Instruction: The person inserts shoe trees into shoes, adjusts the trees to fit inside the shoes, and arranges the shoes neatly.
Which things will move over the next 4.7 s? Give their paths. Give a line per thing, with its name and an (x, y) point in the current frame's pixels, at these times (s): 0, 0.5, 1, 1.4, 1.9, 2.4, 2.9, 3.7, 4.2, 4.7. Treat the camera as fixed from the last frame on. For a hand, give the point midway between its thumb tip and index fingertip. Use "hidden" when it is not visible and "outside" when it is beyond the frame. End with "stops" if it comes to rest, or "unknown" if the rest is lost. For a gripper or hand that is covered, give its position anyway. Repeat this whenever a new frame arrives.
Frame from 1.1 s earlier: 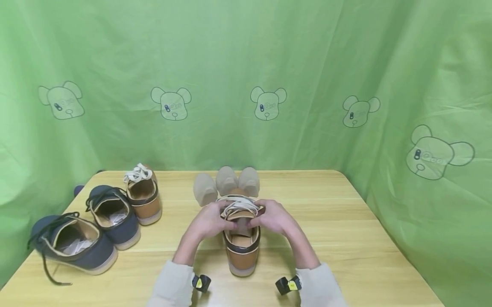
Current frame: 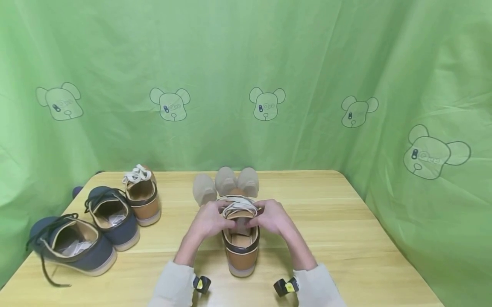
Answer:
brown shoe with white laces: (241, 237) (242, 237) (242, 238) (242, 237) (242, 237) (241, 237) (241, 236) (249, 223) (267, 218) (278, 216)
beige shoe tree: (241, 226) (241, 225) (241, 225) (240, 225) (241, 225) (241, 226) (241, 226) (248, 215) (267, 208) (278, 208)
left hand: (247, 214) (247, 214) (246, 216) (247, 215) (244, 218) (242, 220) (242, 224) (247, 207) (266, 200) (278, 203)
right hand: (258, 219) (259, 220) (259, 218) (259, 219) (261, 217) (263, 225) (265, 232) (275, 217) (297, 211) (309, 210)

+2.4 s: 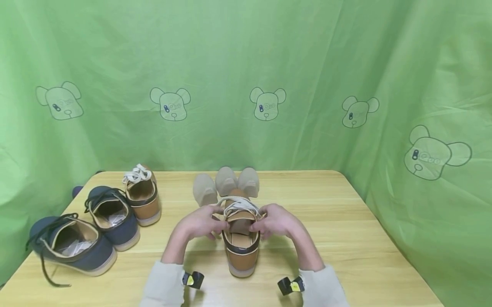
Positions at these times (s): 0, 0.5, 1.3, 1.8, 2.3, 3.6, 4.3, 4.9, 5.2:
brown shoe with white laces: (241, 237) (242, 236) (250, 224) (268, 218) (279, 216) (284, 215) (291, 201) (300, 196) (306, 195)
beige shoe tree: (241, 226) (241, 226) (249, 215) (267, 208) (279, 209) (284, 209) (291, 197) (302, 191) (307, 190)
left hand: (242, 220) (243, 225) (247, 207) (266, 200) (279, 204) (291, 207) (299, 198) (310, 193) (315, 192)
right hand: (264, 225) (266, 232) (276, 217) (297, 211) (310, 211) (301, 211) (312, 196) (325, 189) (329, 189)

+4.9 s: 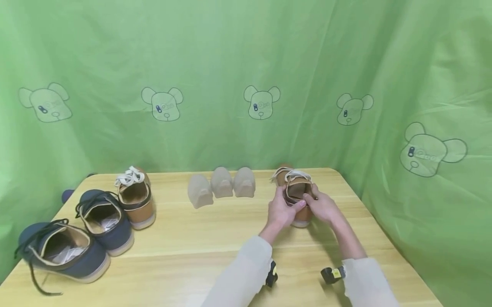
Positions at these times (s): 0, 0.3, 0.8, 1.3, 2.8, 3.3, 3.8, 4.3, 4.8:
brown shoe with white laces: (296, 195) (302, 194) (306, 194) stops
beige shoe tree: (298, 190) (302, 189) (307, 188) stops
left hand: (306, 193) (310, 191) (315, 191) (319, 192) (306, 205) (277, 203) (223, 191) (177, 186) (146, 179)
right hand: (321, 188) (325, 188) (330, 186) (335, 186) (333, 186) (333, 185) (322, 173) (265, 177) (229, 177)

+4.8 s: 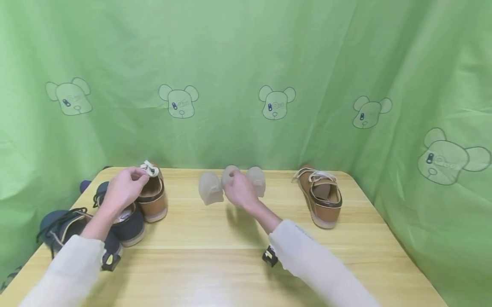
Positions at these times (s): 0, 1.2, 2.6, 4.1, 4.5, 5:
brown shoe with white laces: (152, 194) (152, 194) (167, 204) (176, 217) (178, 207) (206, 201)
left hand: (161, 174) (153, 185) (168, 199) (176, 202) (179, 190) (206, 185)
right hand: (241, 176) (191, 187) (192, 200) (200, 202) (203, 192) (230, 189)

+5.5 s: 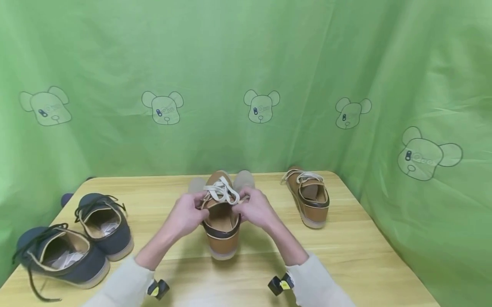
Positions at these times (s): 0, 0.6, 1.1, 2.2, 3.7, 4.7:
brown shoe with white laces: (221, 217) (232, 232) (234, 241) stops
left hand: (221, 201) (232, 216) (234, 225) (240, 216) unknown
right hand: (247, 205) (258, 220) (260, 228) (260, 228) (260, 228) (260, 197)

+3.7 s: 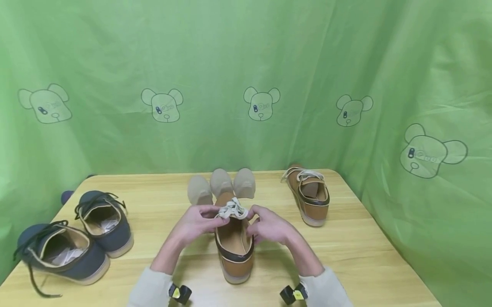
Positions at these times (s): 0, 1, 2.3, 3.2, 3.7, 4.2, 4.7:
right hand: (260, 226) (260, 195) (260, 181) (262, 186) (264, 187) stops

